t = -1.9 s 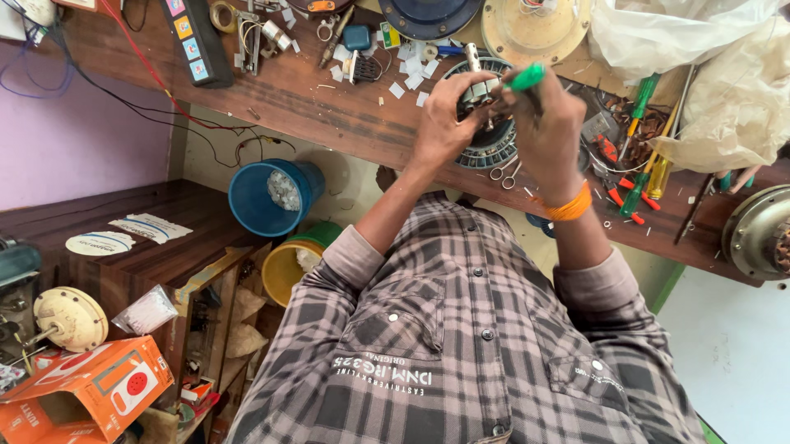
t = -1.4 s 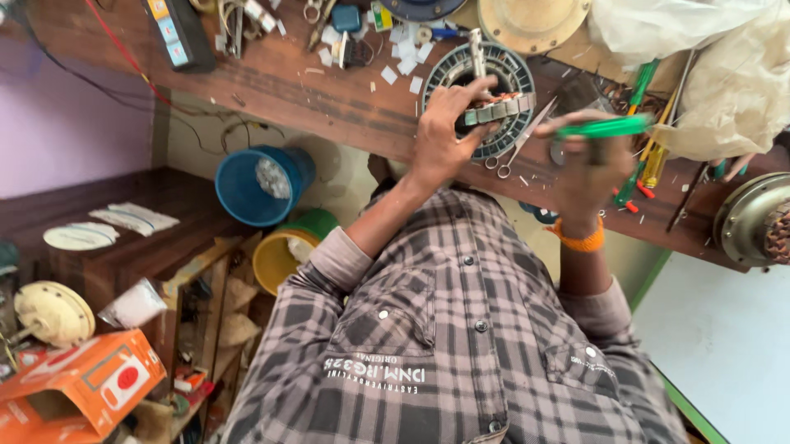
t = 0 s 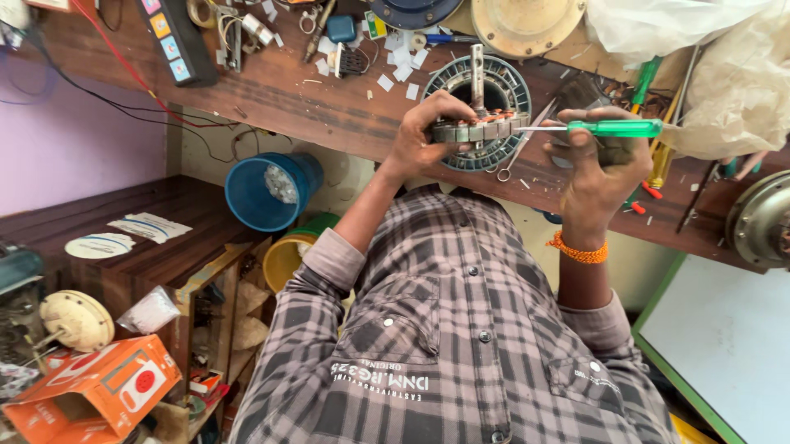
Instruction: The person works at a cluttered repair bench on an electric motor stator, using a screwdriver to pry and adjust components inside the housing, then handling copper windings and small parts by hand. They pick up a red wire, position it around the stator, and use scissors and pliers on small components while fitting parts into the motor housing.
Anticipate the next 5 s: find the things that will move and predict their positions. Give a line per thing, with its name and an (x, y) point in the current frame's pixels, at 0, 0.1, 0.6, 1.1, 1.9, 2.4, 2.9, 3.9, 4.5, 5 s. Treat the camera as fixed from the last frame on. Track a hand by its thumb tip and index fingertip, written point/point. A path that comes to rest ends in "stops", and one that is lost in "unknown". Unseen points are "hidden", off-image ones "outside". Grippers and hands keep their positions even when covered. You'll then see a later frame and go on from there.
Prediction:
copper-wound motor stator with shaft: (478, 128) (479, 118) (483, 102) (497, 103) (510, 81) (496, 79) (500, 83) (501, 132) (500, 134) (509, 109)
green-handled screwdriver: (599, 128) (596, 124) (566, 83) (537, 114) (627, 74) (588, 65) (558, 85) (598, 147) (548, 132) (654, 136)
left hand: (468, 147)/(470, 108) (468, 138)/(465, 100) (479, 121)/(473, 84) (491, 125)/(492, 85) (501, 101)/(505, 57) (496, 97)/(487, 63) (498, 102)/(492, 67) (488, 153)/(499, 100) (496, 171)/(511, 145) (500, 130)/(505, 96)
right hand: (575, 122)/(595, 108) (576, 121)/(596, 104) (538, 87)/(555, 68) (522, 105)/(527, 100) (616, 73)/(612, 62) (561, 67)/(566, 52) (538, 78)/(540, 67) (573, 145)/(579, 131) (525, 142)/(534, 131) (624, 135)/(651, 119)

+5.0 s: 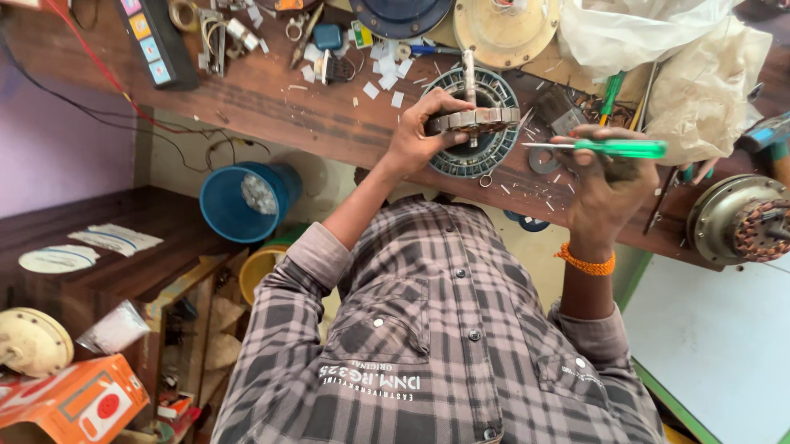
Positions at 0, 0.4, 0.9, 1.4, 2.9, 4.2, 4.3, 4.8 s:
copper-wound motor stator with shaft: (474, 121) (471, 103) (473, 100) (473, 96) (463, 105) (472, 104) stops
green-handled screwdriver: (602, 147) (551, 95) (515, 110) (515, 76) (601, 144) (534, 91) (522, 95) (539, 103)
left hand: (466, 141)/(471, 109) (465, 120)/(465, 85) (468, 115)/(465, 80) (468, 111)/(470, 80) (441, 108)/(446, 76) (473, 121)/(473, 88) (476, 117)/(475, 88) (480, 113)/(479, 89)
right hand: (577, 146)/(600, 132) (526, 100)/(541, 81) (499, 109)/(502, 96) (496, 92)/(498, 75) (595, 140)/(595, 132) (515, 97)/(519, 79) (506, 101)/(511, 84) (523, 106)/(521, 88)

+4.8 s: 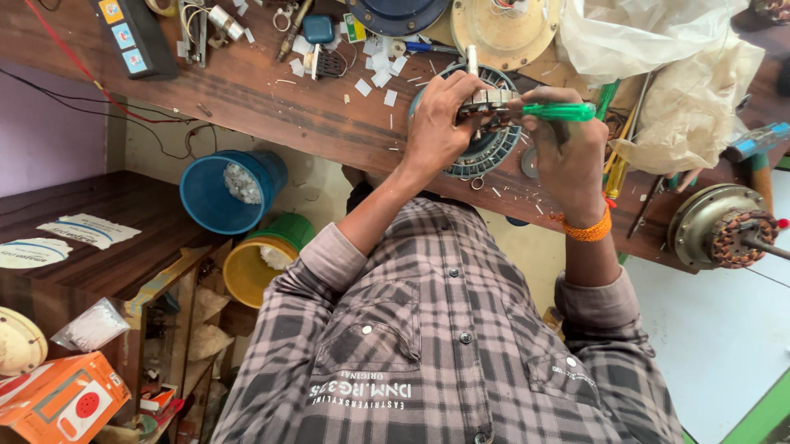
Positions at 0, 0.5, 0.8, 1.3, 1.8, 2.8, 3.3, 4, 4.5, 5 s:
copper-wound motor stator with shaft: (483, 109) (483, 107) (478, 103) (479, 103) (472, 109) (483, 111) (486, 108) (483, 136) (471, 154) (473, 151)
green-handled screwdriver: (548, 111) (530, 128) (541, 103) (587, 139) (572, 142) (558, 107) (541, 141) (532, 167) hidden hidden
left hand: (485, 114)/(486, 91) (482, 118)/(488, 94) (480, 116)/(482, 89) (476, 122)/(480, 87) (463, 130)/(465, 92) (475, 125)/(479, 91) (481, 124)/(482, 90) (479, 155)/(476, 123) (454, 192)/(471, 148) (460, 183)/(464, 133)
right hand: (531, 113)/(530, 95) (513, 120)/(510, 109) (526, 108)/(525, 96) (581, 133)/(579, 127) (548, 138)/(557, 127) (536, 112)/(538, 95) (521, 130)/(522, 118) (521, 179)/(528, 177) (514, 172)/(521, 150) (476, 190)/(487, 171)

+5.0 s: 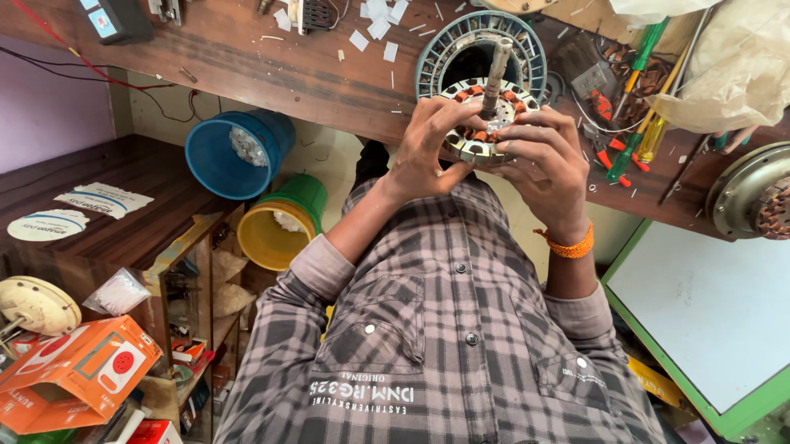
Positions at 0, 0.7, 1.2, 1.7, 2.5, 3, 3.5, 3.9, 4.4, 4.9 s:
copper-wound motor stator with shaft: (486, 121) (489, 107) (486, 106) (489, 71) (496, 53) stops
left hand: (471, 156)/(474, 102) (477, 133)/(495, 93) (478, 134)/(507, 100) (479, 94)/(482, 57) (494, 51)/(494, 33) (487, 50)/(484, 33) (494, 57)/(493, 34) (481, 57)/(483, 36) (488, 76)/(476, 18) (493, 71)/(491, 30)
right hand: (489, 165)/(502, 144) (498, 137)/(519, 102) (523, 111)/(518, 94) (506, 80)/(519, 43) (503, 66)/(517, 28) (510, 74)/(498, 53) (510, 52)/(515, 69) (521, 78)/(513, 60) (528, 78)/(510, 57) (524, 67)/(522, 69)

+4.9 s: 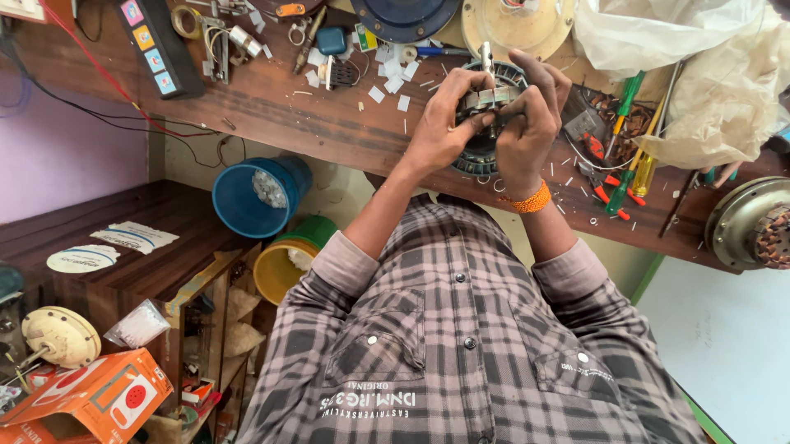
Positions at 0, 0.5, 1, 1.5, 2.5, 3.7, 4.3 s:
left hand: (490, 118)/(487, 86) (479, 112)/(482, 80) (481, 110)/(478, 84) (486, 114)/(493, 82) (494, 109)/(485, 77) (469, 135)/(469, 99) (490, 132)/(494, 82)
right hand: (517, 114)/(514, 116) (526, 124)/(523, 98) (520, 128)/(532, 79) (517, 130)/(509, 99) (525, 125)/(526, 100) (546, 185)/(539, 179) (526, 148)/(515, 133)

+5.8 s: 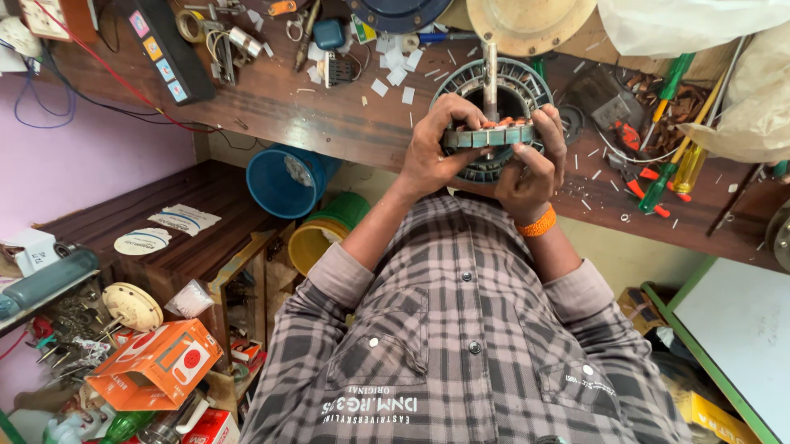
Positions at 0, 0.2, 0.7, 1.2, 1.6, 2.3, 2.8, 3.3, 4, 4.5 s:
copper-wound motor stator with shaft: (490, 137) (491, 135) (491, 138) (497, 133) (487, 125) (492, 126) (500, 134) (491, 164) stops
left hand: (487, 147)/(473, 128) (489, 152)/(479, 117) (494, 152)/(495, 123) (487, 142)/(504, 115) (488, 139)/(474, 118) (490, 144)/(493, 114) (491, 153)/(498, 127) (479, 193)/(500, 166) (495, 178)/(506, 150) (490, 184)/(495, 142)
right hand: (523, 148)/(522, 145) (524, 145)/(520, 143) (524, 152)/(516, 147) (529, 130)/(526, 147) (528, 152)/(528, 127) (532, 152)/(517, 136) (534, 162)/(525, 145) (604, 141)/(595, 136) (671, 186)/(667, 176) (668, 195)/(663, 187)

